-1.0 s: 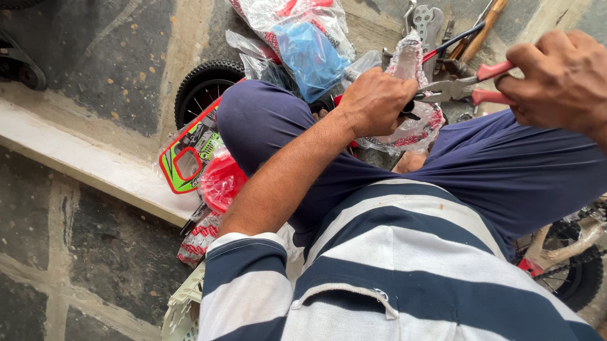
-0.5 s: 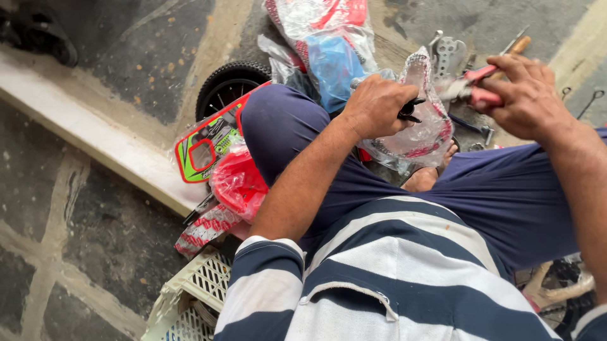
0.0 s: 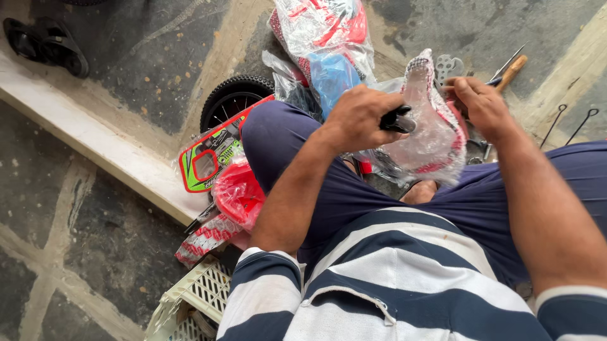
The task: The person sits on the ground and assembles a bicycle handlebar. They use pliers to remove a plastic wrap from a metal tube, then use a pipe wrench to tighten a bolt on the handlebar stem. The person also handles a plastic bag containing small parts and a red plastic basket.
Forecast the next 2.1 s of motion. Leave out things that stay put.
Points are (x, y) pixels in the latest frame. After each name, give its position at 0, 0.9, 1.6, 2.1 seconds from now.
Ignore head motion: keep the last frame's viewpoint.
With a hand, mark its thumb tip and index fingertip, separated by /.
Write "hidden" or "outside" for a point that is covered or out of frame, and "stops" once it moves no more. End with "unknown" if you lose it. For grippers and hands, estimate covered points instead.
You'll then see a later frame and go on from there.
plastic-wrapped bicycle seat with black post: (423, 128) (441, 136) (433, 150) (433, 138)
left hand: (405, 137)/(399, 115) (404, 152)/(418, 108) (403, 172)/(423, 128) (411, 160)/(418, 124)
right hand: (463, 83)/(448, 85) (478, 104)/(435, 96) (460, 91)/(416, 94) (474, 121)/(447, 93)

